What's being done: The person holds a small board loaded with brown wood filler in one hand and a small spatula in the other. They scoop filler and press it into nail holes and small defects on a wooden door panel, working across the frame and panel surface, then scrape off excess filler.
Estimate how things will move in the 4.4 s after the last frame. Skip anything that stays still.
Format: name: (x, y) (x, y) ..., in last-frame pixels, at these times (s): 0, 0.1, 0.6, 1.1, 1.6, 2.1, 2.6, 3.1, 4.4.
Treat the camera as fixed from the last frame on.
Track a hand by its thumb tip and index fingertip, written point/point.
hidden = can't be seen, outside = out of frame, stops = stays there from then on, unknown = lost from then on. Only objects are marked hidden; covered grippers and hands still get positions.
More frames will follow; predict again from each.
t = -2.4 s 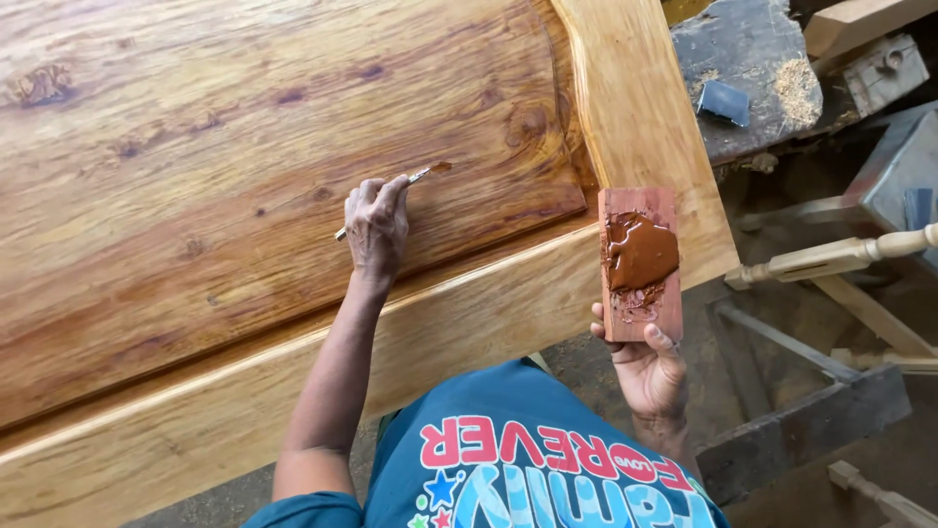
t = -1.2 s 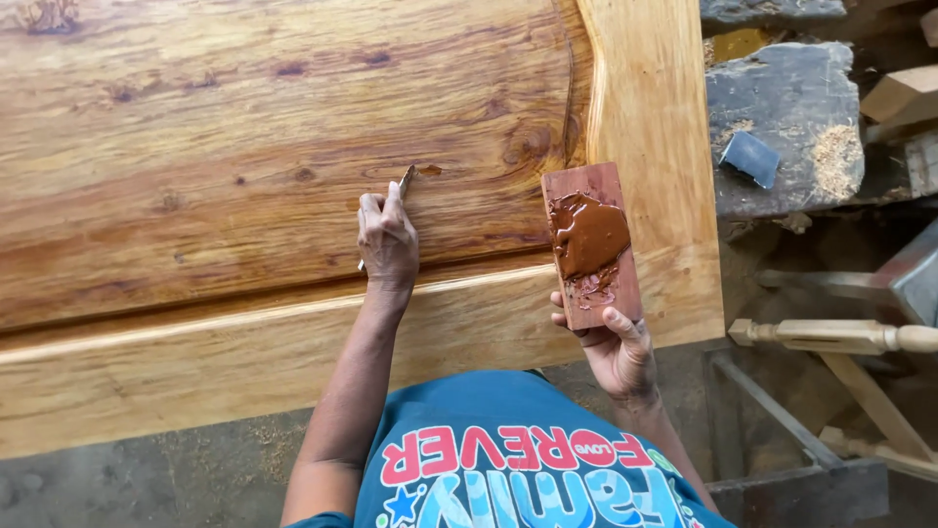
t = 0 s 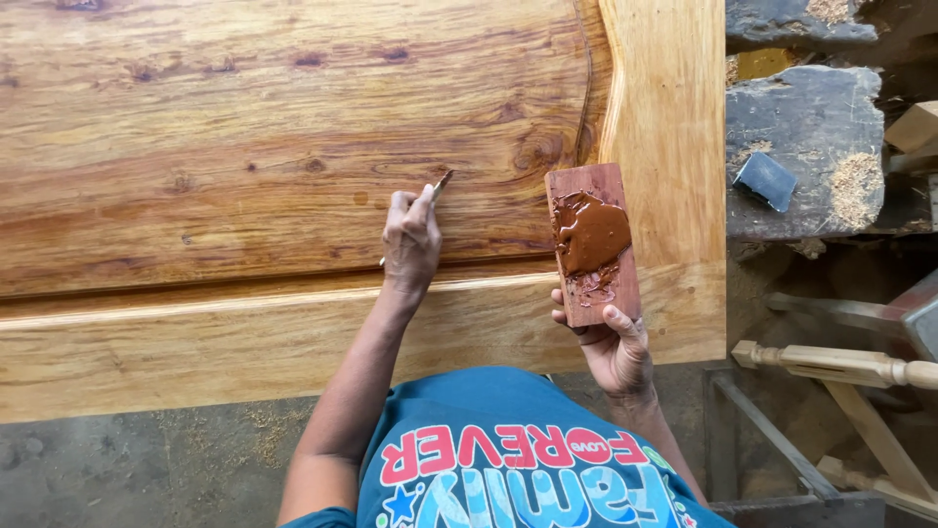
small reddish wooden board with brown filler: (594, 245) (594, 245) (586, 241) (587, 241) (582, 242) (572, 236) (594, 230) (590, 239) (579, 244)
small thin spatula: (418, 216) (402, 217) (398, 218) (409, 221) (413, 221) (459, 218) (456, 254) (387, 216) (404, 220)
left hand: (427, 204)/(430, 183) (413, 204)/(416, 185) (409, 204)/(409, 184) (420, 208)/(422, 189) (421, 208)/(424, 188) (470, 214)/(476, 198) (474, 244)/(486, 233) (400, 200)/(401, 188) (417, 204)/(421, 187)
right hand: (608, 310)/(614, 268) (608, 310)/(614, 269) (602, 307)/(610, 266) (603, 308)/(610, 267) (600, 308)/(605, 269) (589, 299)/(593, 260) (610, 296)/(613, 252) (608, 307)/(609, 261) (593, 309)/(600, 269)

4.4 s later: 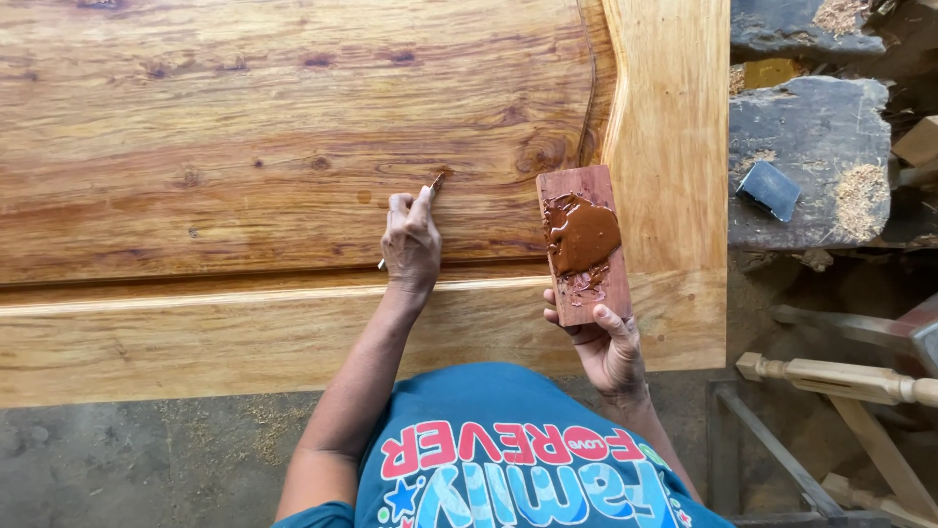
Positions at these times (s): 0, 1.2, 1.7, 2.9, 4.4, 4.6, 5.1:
small reddish wooden board with brown filler: (585, 245) (568, 241) (564, 245) (549, 249) (545, 251) (543, 249) (584, 261)
small thin spatula: (412, 219) (465, 222) (465, 233) (456, 206) (460, 232) (458, 242) (429, 184)
left hand: (426, 204)/(429, 187) (489, 220)/(509, 214) (487, 239)/(500, 239) (488, 207)/(492, 203) (476, 229)/(481, 226) (477, 230)/(484, 233) (439, 183)/(448, 173)
right hand: (598, 310)/(606, 270) (583, 304)/(587, 271) (580, 302)/(580, 275) (569, 306)/(563, 277) (565, 304)/(558, 275) (566, 305)/(559, 276) (598, 317)/(596, 281)

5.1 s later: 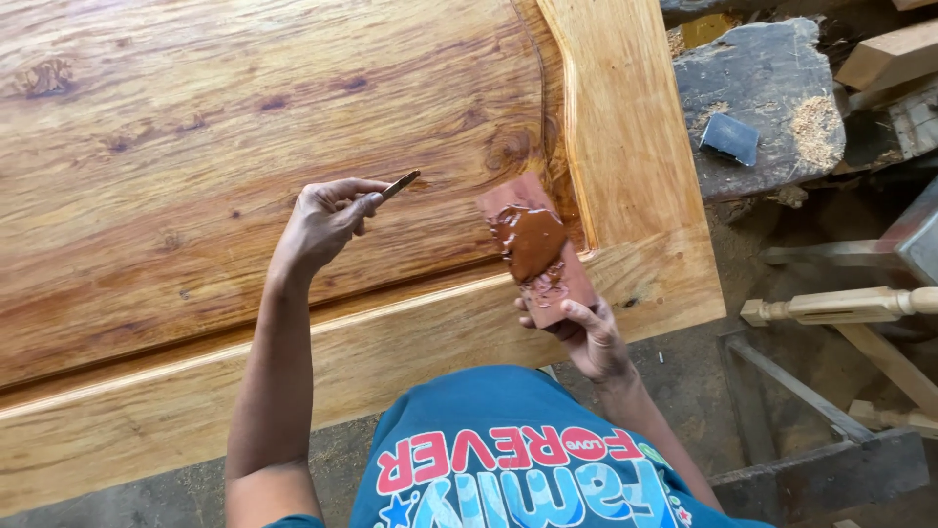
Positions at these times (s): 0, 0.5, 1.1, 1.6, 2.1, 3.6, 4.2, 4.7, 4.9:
small reddish wooden board with brown filler: (538, 251) (576, 256) (576, 261) (576, 261) (574, 258) (571, 259) (564, 259) stops
small thin spatula: (369, 205) (380, 190) (379, 190) (380, 190) (380, 189) (372, 190) (347, 199) (343, 203) (338, 206)
left hand: (379, 202)/(386, 191) (396, 190)/(402, 184) (400, 188)/(405, 182) (405, 189)/(409, 182) (404, 189)/(411, 181) (399, 188)/(404, 186) (372, 197)/(378, 190) (368, 199)/(373, 194) (362, 202)/(367, 198)
right hand: (561, 302)/(554, 268) (598, 313)/(595, 277) (597, 318)/(594, 283) (595, 316)/(593, 282) (596, 316)/(592, 282) (591, 315)/(588, 283) stops

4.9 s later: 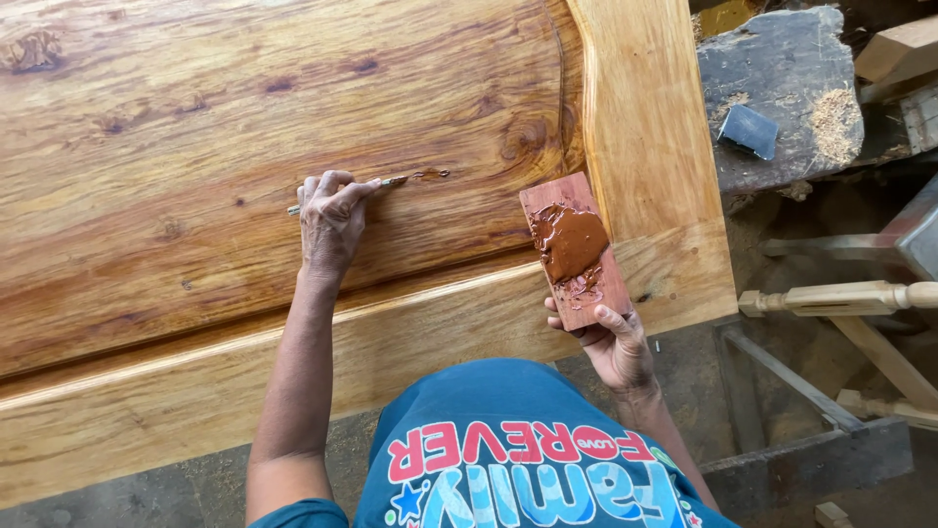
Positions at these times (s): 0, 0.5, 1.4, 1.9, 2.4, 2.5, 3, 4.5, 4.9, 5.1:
left hand: (373, 190)/(378, 186) (387, 189)/(394, 184) (371, 193)/(378, 188) (373, 192)/(381, 187) (373, 187)/(384, 183) (367, 187)/(377, 183) (371, 189)/(379, 187) (382, 185)/(393, 184) (384, 180)/(396, 180) (386, 176)/(397, 174)

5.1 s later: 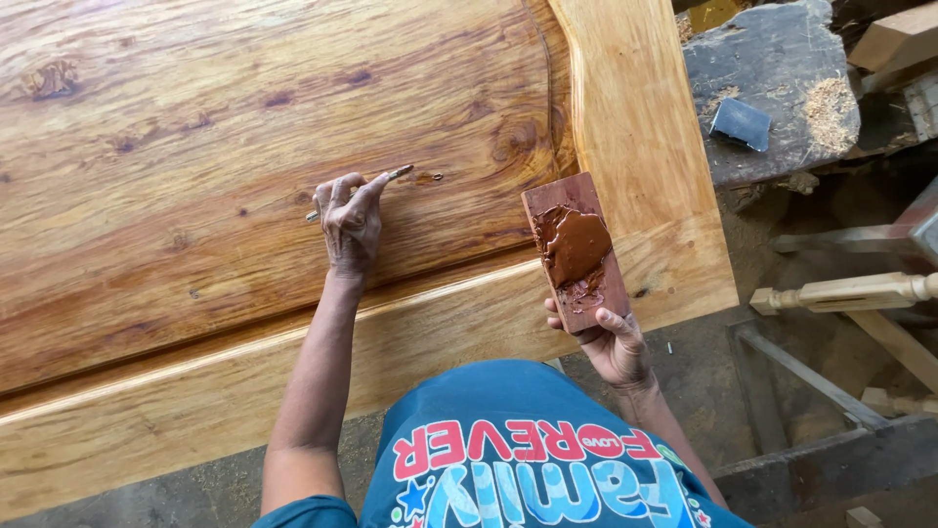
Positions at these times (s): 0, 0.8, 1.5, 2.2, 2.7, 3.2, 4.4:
small reddish wooden board with brown filler: (576, 251) (580, 254) (564, 243) (575, 234) (582, 230) (578, 236) (586, 249)
small thin spatula: (359, 192) (382, 184) (445, 216) (453, 250) (471, 255) (467, 262) (369, 201)
left hand: (381, 184)/(391, 181) (403, 180)/(415, 176) (454, 215)/(465, 207) (470, 248)/(482, 240) (475, 240)/(484, 227) (475, 248)/(484, 239) (385, 182)/(390, 175)
right hand: (600, 313)/(599, 270) (602, 315)/(603, 272) (585, 301)/(585, 260) (596, 295)/(595, 254) (585, 299)/(599, 261) (593, 299)/(594, 264) (607, 311)/(606, 272)

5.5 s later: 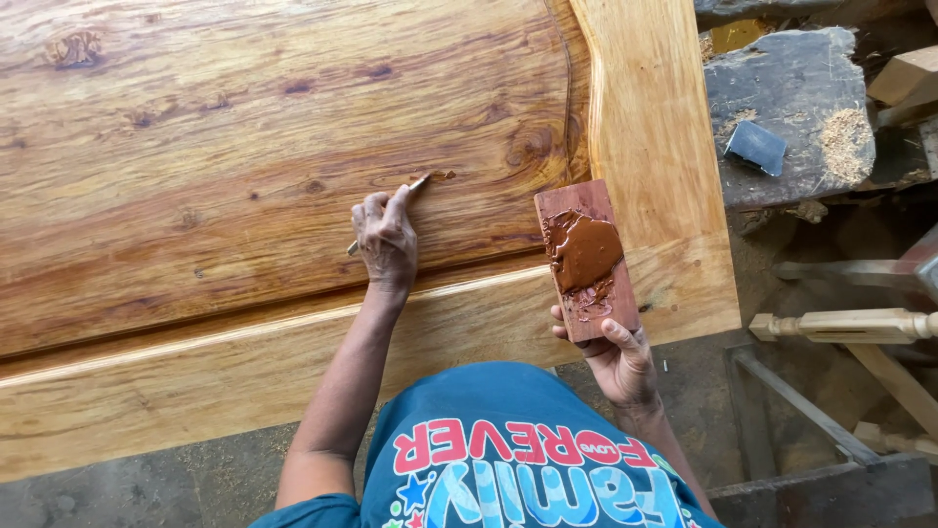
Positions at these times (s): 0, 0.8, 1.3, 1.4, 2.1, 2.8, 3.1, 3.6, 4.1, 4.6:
small reddish wooden board with brown filler: (586, 260) (588, 260) (589, 261) (588, 260) (590, 259) (589, 260) (583, 249) (593, 242) (603, 242) (595, 240)
small thin spatula: (390, 213) (408, 222) (408, 208) (413, 211) (408, 212) (418, 223) (385, 225) (368, 237) (378, 235) (401, 239)
left hand: (400, 199)/(410, 190) (418, 209)/(431, 197) (416, 194)/(428, 182) (423, 199)/(435, 187) (421, 200)/(433, 188) (428, 209)/(438, 198) (383, 217)/(388, 201) (374, 216)/(374, 204) (381, 212)/(379, 203) (403, 220)/(403, 208)
right hand: (607, 325)/(608, 285) (608, 326)/(610, 285) (608, 325)/(610, 286) (607, 325)/(610, 286) (607, 325)/(610, 286) (607, 324)/(610, 284) (605, 314)/(608, 275) (624, 304)/(622, 260) (635, 303)/(612, 261) (631, 297)/(606, 257)

